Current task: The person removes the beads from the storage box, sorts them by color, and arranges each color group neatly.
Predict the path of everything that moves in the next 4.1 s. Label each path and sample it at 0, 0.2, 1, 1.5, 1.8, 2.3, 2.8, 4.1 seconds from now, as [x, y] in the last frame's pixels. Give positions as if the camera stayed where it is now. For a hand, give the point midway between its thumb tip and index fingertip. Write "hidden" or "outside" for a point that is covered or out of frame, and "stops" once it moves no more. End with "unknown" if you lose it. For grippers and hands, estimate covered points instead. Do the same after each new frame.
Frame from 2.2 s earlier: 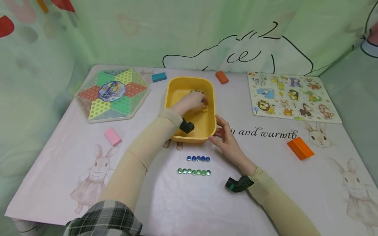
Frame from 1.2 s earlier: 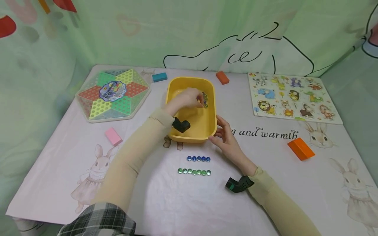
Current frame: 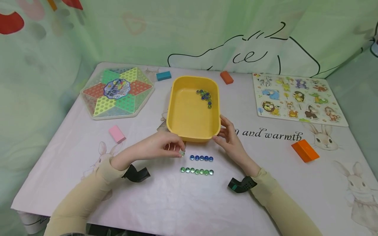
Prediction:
green glass bead: [182, 153] [179, 162] [178, 169] stops
left hand: [192, 155] [187, 163] [187, 169] [189, 164] [200, 152] [217, 110] [218, 106] [221, 114]

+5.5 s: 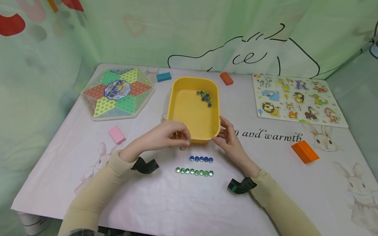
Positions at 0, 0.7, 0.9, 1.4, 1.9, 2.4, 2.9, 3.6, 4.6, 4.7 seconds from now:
green glass bead: [188, 142] [174, 168] stops
left hand: [198, 143] [183, 170] [183, 170] [182, 170] [184, 152] [211, 116] [218, 100] [220, 106] [215, 106] [212, 106]

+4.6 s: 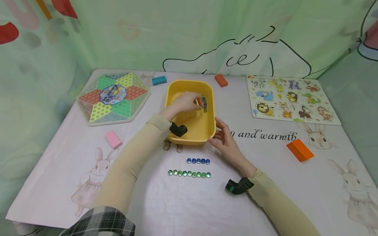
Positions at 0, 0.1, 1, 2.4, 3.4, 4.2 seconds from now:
blue glass bead: [202, 107] [198, 107] [179, 154] [185, 160] stops
left hand: [210, 108] [207, 107] [188, 155] [193, 160] [214, 116] [214, 116]

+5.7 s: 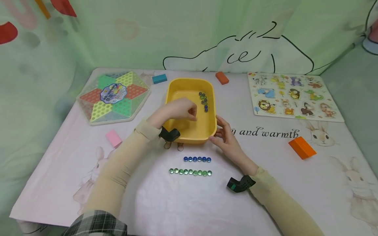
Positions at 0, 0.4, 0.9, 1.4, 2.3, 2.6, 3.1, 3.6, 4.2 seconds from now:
green glass bead: [196, 119] [196, 126] [182, 147] [168, 165] [167, 170] stops
left hand: [204, 119] [205, 127] [192, 149] [177, 167] [177, 171] [176, 166] [192, 147] [215, 116] [214, 111]

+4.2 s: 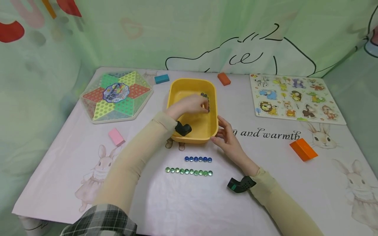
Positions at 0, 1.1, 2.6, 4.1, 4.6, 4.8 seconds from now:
blue glass bead: hidden hidden [184, 134] [182, 157] stops
left hand: [216, 111] [213, 116] [192, 134] [191, 159] stops

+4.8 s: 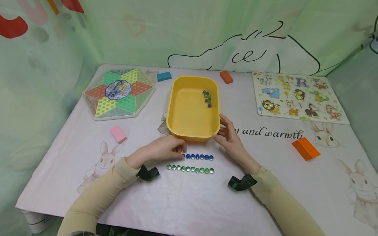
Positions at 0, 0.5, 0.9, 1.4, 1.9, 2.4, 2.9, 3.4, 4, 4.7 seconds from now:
blue glass bead: [210, 106] [210, 106] [210, 106] [210, 106] [210, 106] [210, 108] [209, 111] [191, 120] [175, 147] [178, 154]
left hand: [193, 156] [190, 148] [214, 114] [219, 106] [218, 106] [219, 113] [217, 112] [199, 119] [185, 148] [186, 155]

